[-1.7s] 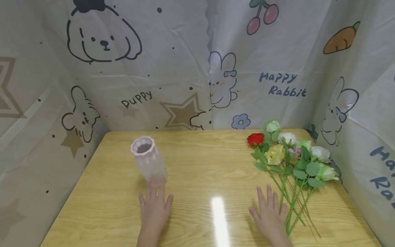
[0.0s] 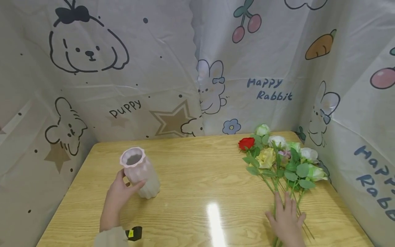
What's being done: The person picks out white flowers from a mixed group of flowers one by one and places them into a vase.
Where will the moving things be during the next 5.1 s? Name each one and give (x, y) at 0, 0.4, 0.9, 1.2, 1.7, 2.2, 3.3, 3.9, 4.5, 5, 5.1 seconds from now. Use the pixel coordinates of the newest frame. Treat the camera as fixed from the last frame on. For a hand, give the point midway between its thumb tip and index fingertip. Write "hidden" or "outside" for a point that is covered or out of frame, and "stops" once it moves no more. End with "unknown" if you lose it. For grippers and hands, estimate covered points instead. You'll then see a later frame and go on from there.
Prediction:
pale pink ribbed vase: (141, 173) (152, 177) (171, 179) (178, 181) (186, 184) stops
white rose with dark leaves: (276, 165) (276, 165) (277, 165) (277, 165) (279, 163) (271, 140) (234, 114) (210, 104) (194, 89) (182, 76) (179, 77)
left hand: (134, 171) (145, 174) (164, 176) (171, 178) (178, 179) stops
right hand: (264, 198) (273, 190) (270, 191) (270, 191) (270, 187) (263, 170) (229, 146) (208, 141) (194, 133) (183, 130) (181, 131)

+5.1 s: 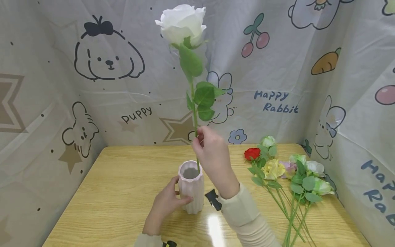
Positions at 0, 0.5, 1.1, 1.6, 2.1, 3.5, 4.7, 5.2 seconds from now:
white rose with dark leaves: (192, 86) (181, 115) (177, 127) (170, 154) stops
right hand: (192, 136) (185, 153) (188, 162) (192, 161) (205, 158) (240, 163) (272, 177) (284, 189)

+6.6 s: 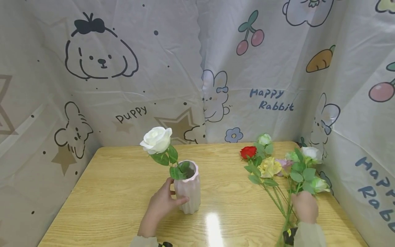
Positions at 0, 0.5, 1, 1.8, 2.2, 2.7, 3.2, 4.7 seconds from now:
white rose with long stem and pale leaves: (302, 178) (299, 168) (288, 160) (271, 151) (262, 143) (247, 134) (236, 125) (196, 72)
right hand: (286, 197) (283, 189) (276, 178) (263, 168) (255, 160) (239, 153) (231, 148) (191, 112)

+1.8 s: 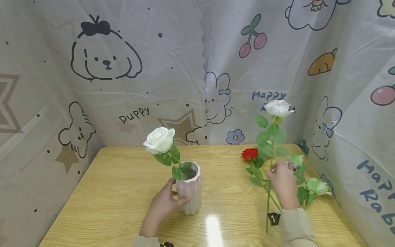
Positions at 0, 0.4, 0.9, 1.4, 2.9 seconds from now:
white rose with long stem and pale leaves: (273, 152) (264, 144) (249, 136) (238, 127) (200, 73)
right hand: (265, 169) (256, 161) (241, 155) (233, 149) (194, 113)

